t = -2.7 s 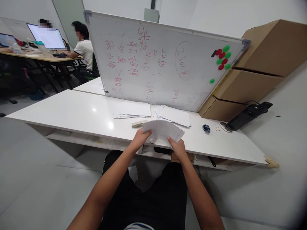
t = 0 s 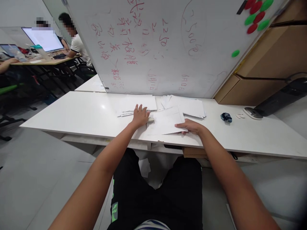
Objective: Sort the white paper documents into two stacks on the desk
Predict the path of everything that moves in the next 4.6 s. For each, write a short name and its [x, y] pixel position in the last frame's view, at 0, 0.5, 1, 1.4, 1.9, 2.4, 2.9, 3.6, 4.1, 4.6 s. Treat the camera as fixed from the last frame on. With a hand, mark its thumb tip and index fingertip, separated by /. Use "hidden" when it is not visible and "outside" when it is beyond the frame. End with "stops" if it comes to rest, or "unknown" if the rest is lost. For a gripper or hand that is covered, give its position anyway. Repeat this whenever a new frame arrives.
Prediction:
set of white paper sheets: [166, 121] [177, 111] [176, 111] [175, 110] [163, 91] [135, 104] [134, 105] [130, 104] stops
right hand: [175, 127]/[174, 124] [183, 121]/[183, 119] [182, 121]/[183, 120] [182, 121]/[183, 119] [167, 101]/[169, 100] [151, 105]/[153, 100] [148, 104]/[152, 100] [173, 109]/[175, 102] [183, 109]/[182, 108] [182, 111]/[180, 109]

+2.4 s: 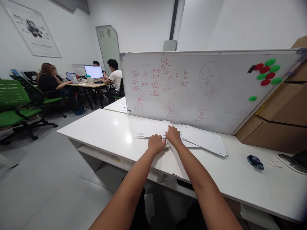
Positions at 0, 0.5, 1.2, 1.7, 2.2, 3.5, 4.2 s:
left hand: [164, 140]/[161, 140] [164, 140]/[161, 139] [165, 140]/[163, 141] [164, 139]/[161, 140] [165, 139]/[162, 140] [192, 143]/[186, 137] [192, 143]/[185, 135]
right hand: [168, 132]/[170, 126] [164, 130]/[169, 127] [191, 140]/[193, 133] [201, 142]/[200, 140] [200, 144]/[198, 141] [204, 143]/[201, 140] [199, 142]/[199, 140]

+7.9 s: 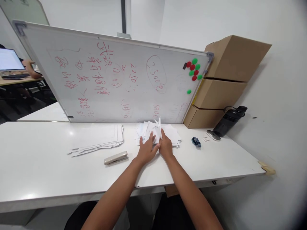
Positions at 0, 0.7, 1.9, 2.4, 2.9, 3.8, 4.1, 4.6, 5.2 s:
set of white paper sheets: [164, 131] [159, 135] [140, 159] [141, 157] [139, 156] [154, 149] [149, 153] [151, 166] [155, 159]
right hand: [162, 138]/[162, 129] [157, 150]/[151, 138] [160, 154]/[160, 159] [160, 155]/[162, 161] [158, 155]/[157, 156] [166, 152]/[168, 147] [158, 154]/[160, 150] [161, 164]/[161, 158] [166, 161]/[166, 157]

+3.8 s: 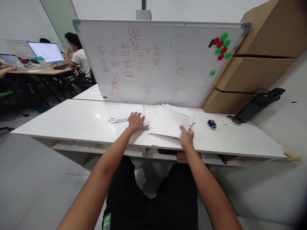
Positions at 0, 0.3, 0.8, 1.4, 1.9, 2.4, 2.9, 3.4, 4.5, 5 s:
set of white paper sheets: [171, 123] [166, 126] [167, 135] [170, 130] [169, 129] [169, 129] [166, 133] [158, 135] [157, 133] [173, 131]
right hand: [181, 125]/[183, 123] [173, 127]/[175, 125] [176, 134]/[176, 131] [180, 131]/[181, 129] [179, 131]/[179, 130] [178, 131]/[179, 130] [175, 133]/[176, 130] [165, 132]/[167, 128] [166, 133]/[166, 129] [184, 132]/[184, 130]

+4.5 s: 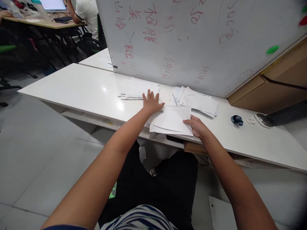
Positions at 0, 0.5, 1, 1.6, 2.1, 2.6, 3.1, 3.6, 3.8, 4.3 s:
set of white paper sheets: [172, 120] [192, 121] [195, 123] [143, 83] [141, 89] stops
left hand: [164, 105]/[157, 95] [161, 102]/[156, 97] [161, 102]/[157, 99] [162, 103]/[159, 103] [158, 101]/[155, 104] [160, 102]/[156, 109] stops
right hand: [183, 122]/[182, 117] [205, 125]/[205, 122] [211, 126]/[214, 128] [155, 88]/[156, 81] [182, 98]/[183, 94] [190, 107]/[189, 103] [191, 107]/[193, 103] [190, 106]/[193, 104] [191, 105]/[193, 104] [193, 104]/[193, 104]

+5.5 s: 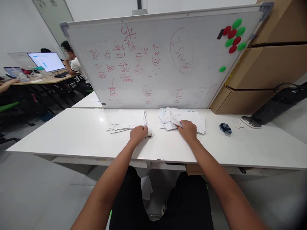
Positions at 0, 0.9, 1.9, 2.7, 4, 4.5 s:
right hand: [178, 125]/[180, 122] [178, 123]/[180, 122] [173, 122]/[179, 122] [174, 122]/[177, 122] [174, 122]/[177, 123] [182, 119]/[184, 120]

